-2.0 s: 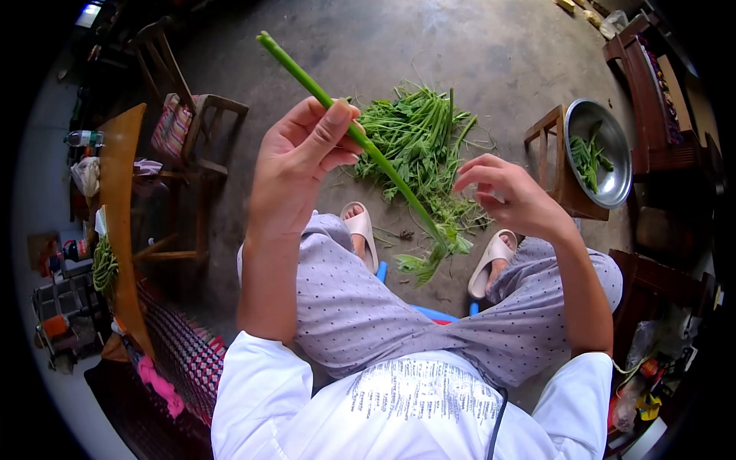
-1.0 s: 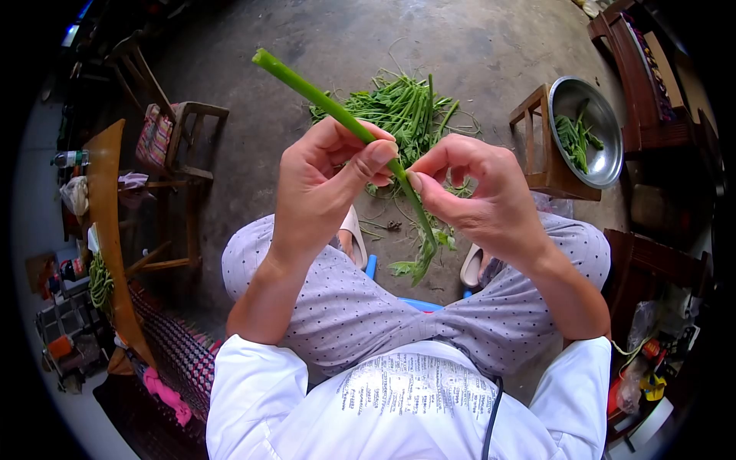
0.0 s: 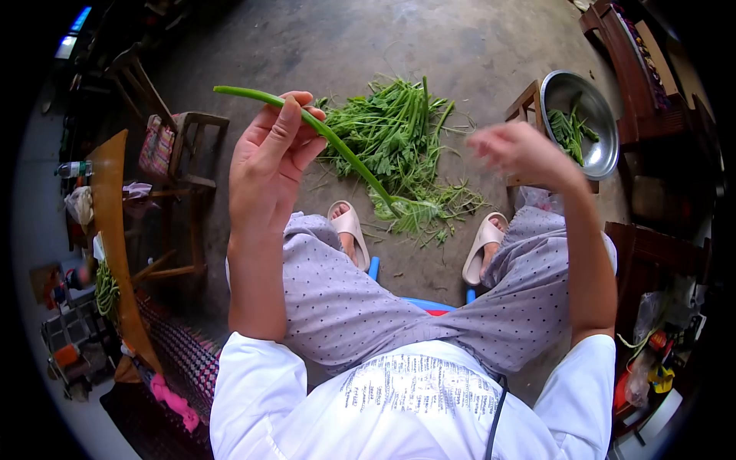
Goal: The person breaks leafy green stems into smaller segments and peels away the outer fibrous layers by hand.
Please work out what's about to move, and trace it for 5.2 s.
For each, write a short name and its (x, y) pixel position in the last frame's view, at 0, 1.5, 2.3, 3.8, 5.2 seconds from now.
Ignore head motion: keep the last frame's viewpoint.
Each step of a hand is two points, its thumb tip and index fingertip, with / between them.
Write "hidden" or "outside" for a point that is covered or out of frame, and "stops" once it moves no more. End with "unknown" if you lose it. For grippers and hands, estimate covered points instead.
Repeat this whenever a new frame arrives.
leafy green stem: (340, 147) (358, 129) (276, 124) (386, 145) (394, 153)
left hand: (282, 106)/(307, 96) (322, 97)/(332, 93) (226, 111)/(233, 92) unknown
right hand: (478, 148)/(483, 152) (422, 211)/(394, 174) (471, 166)/(481, 177) (429, 164)/(420, 146) (425, 163)/(427, 155)

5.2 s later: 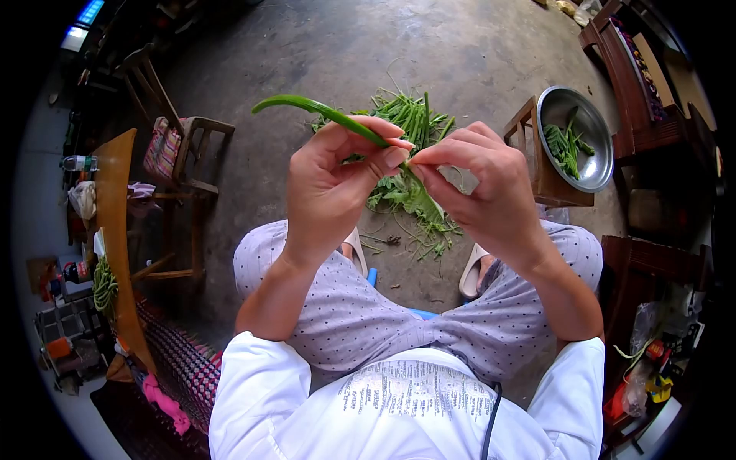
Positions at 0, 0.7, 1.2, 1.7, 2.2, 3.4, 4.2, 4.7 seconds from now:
leafy green stem: (397, 161) (400, 157) (403, 158) (432, 150) (455, 171) hidden (488, 176) (473, 175)
bare green stalk segment: hidden hidden hidden hidden (384, 162) (567, 101) hidden hidden
left hand: (395, 154)/(392, 130) (392, 143)/(391, 127) (381, 131)/(392, 131) (411, 161)/(416, 144) (420, 137)/(416, 128) (556, 34)/(550, 30) (489, 153)/(495, 150) (464, 144)/(470, 138)
right hand: (424, 170)/(426, 163) (431, 164)/(429, 155) (423, 171)/(410, 163) (448, 158)/(448, 145) (441, 162)/(451, 152) (469, 216)/(465, 209) (515, 142)/(516, 134) (484, 143)/(488, 130)

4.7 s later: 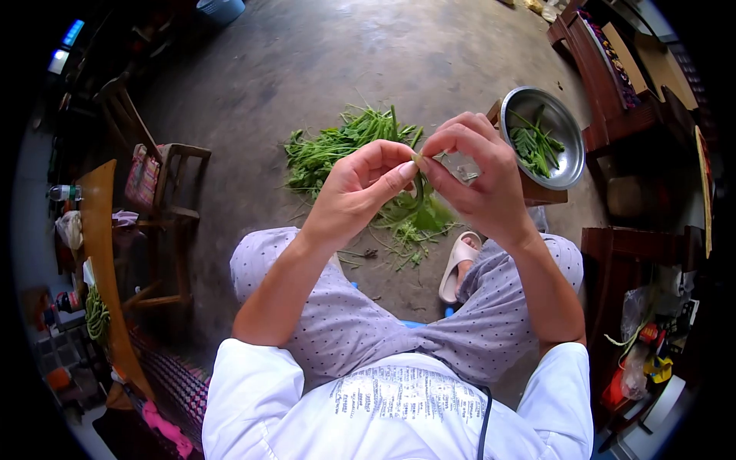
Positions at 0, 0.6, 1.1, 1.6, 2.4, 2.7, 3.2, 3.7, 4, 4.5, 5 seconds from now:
leafy green stem: (421, 195) (357, 160) (346, 177) (392, 205) (395, 193) (397, 190) (402, 184) (382, 181) (401, 218) (417, 189) (397, 184)
left hand: (409, 167)/(418, 159) (325, 135)/(330, 123) (316, 147)/(319, 135) (377, 177)/(378, 159) (383, 185)/(380, 172) (382, 188)/(383, 175) (372, 169)/(363, 153) (345, 154)/(343, 141) (346, 156)/(348, 136) (396, 173)/(406, 174) (381, 170)/(385, 150)
right hand: (429, 163)/(432, 151) (418, 238)/(417, 232) (416, 221)/(416, 223) (404, 182)/(410, 168) (410, 182)/(403, 170) (408, 181)/(406, 172) (420, 168)/(418, 157) (429, 170)/(422, 172) (423, 187)/(418, 190) (457, 153)/(444, 154) (436, 175)/(431, 177)

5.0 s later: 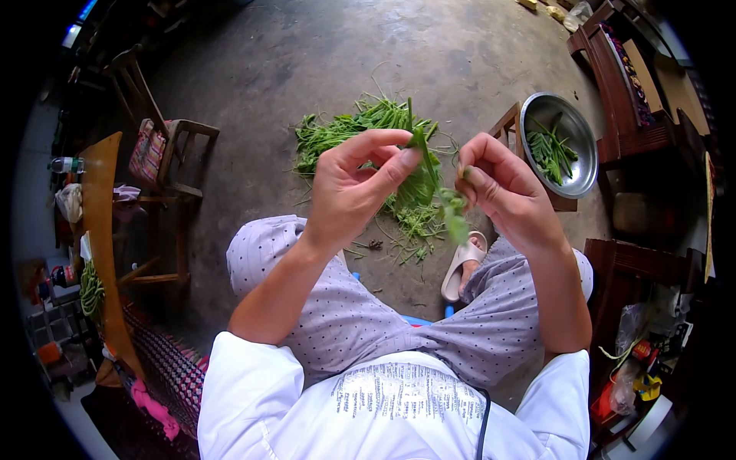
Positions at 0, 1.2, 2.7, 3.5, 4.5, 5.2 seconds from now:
leafy green stem: (428, 175) (366, 151) (432, 190) (454, 172) (427, 187) (434, 199)
left hand: (412, 159)/(417, 138) (344, 120)/(348, 101) (413, 173)/(427, 146) (405, 153)/(413, 161) (414, 164)/(419, 175) (405, 174)/(409, 170)
right hand: (469, 169)/(464, 171) (445, 233)/(429, 215) (465, 185)/(470, 163) (456, 177)/(459, 153) (439, 183)/(437, 169) (464, 176)/(464, 163)

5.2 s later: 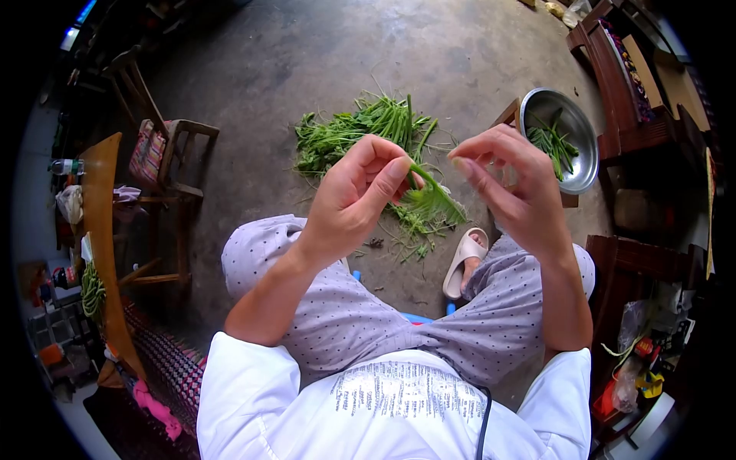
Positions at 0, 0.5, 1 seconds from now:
leafy green stem: (432, 193) (437, 190) (426, 177)
left hand: (402, 167)/(406, 164) (417, 183)/(416, 168) (419, 181)/(417, 167)
right hand: (463, 169)/(462, 156) (448, 180)/(448, 167) (445, 172)/(446, 164)

